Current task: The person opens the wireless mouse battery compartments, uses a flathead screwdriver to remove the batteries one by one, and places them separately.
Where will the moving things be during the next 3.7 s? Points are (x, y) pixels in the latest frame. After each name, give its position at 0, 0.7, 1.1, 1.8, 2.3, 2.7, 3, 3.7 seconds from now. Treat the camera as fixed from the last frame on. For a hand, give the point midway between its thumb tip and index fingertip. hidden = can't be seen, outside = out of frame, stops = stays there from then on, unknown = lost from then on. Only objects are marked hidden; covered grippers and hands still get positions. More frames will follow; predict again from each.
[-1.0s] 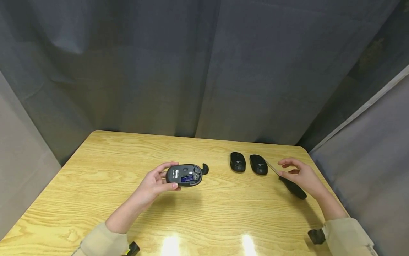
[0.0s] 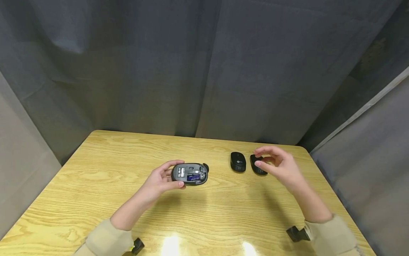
black wireless mouse: (190, 174) (194, 173) (196, 175) (197, 175) (190, 168) (183, 164) (178, 160) (173, 160)
blue battery: (194, 177) (199, 177) (202, 178) (203, 179) (215, 169) (221, 163) (222, 163) (222, 167)
left hand: (190, 172) (195, 171) (198, 172) (198, 173) (191, 167) (184, 163) (180, 160) (176, 159)
right hand: (260, 157) (226, 170) (217, 176) (217, 178) (229, 169) (233, 164) stops

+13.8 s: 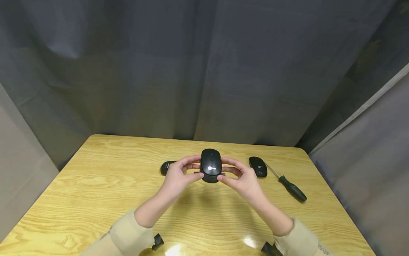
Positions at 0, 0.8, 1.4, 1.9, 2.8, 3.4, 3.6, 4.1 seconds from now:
black wireless mouse: hidden (204, 177) (204, 178) (204, 179) (203, 185) (202, 188) (201, 189) (201, 194)
black battery cover: hidden hidden hidden (206, 169) (207, 173) (208, 178) (209, 180) (210, 192)

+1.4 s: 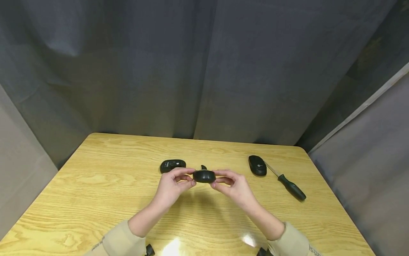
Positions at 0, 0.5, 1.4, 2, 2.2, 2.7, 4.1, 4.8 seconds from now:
black wireless mouse: (204, 176) (204, 178) (203, 184) (201, 187) (201, 188) (200, 192) stops
black battery cover: hidden (206, 168) (206, 172) (208, 177) (209, 179) (210, 191) (210, 196) (212, 196)
left hand: (202, 176) (202, 176) (202, 176) (202, 178) (201, 179) (202, 181) (203, 191) (204, 192)
right hand: (218, 178) (218, 178) (218, 177) (218, 178) (218, 179) (215, 183) (216, 185) (213, 188)

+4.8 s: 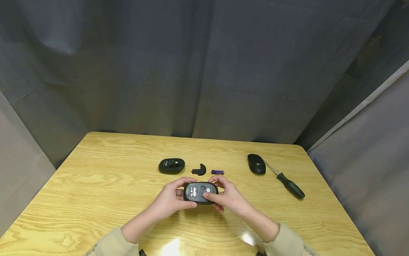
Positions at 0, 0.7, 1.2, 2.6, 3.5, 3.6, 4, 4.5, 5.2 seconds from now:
black wireless mouse: (201, 193) (201, 194) (200, 194) (192, 191) (175, 186) (174, 186) (171, 186) stops
black battery cover: (211, 195) (211, 195) (214, 194) (207, 196) (206, 191) (205, 191) (202, 190) stops
left hand: (203, 191) (203, 192) (203, 192) (194, 189) (177, 184) (176, 184) (173, 184) stops
right hand: (212, 187) (210, 189) (210, 189) (215, 187) (215, 182) (214, 182) (210, 181) stops

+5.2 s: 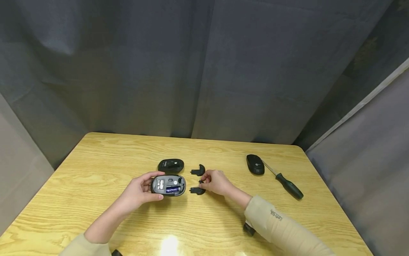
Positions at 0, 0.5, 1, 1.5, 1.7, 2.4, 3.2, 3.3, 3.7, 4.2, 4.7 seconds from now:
black wireless mouse: (168, 186) (169, 185) (170, 181) (167, 178) (165, 177) (164, 178) stops
right hand: (207, 181) (211, 179) (222, 172) (236, 164) (244, 161) (272, 162) (285, 170) (285, 171) (284, 175) stops

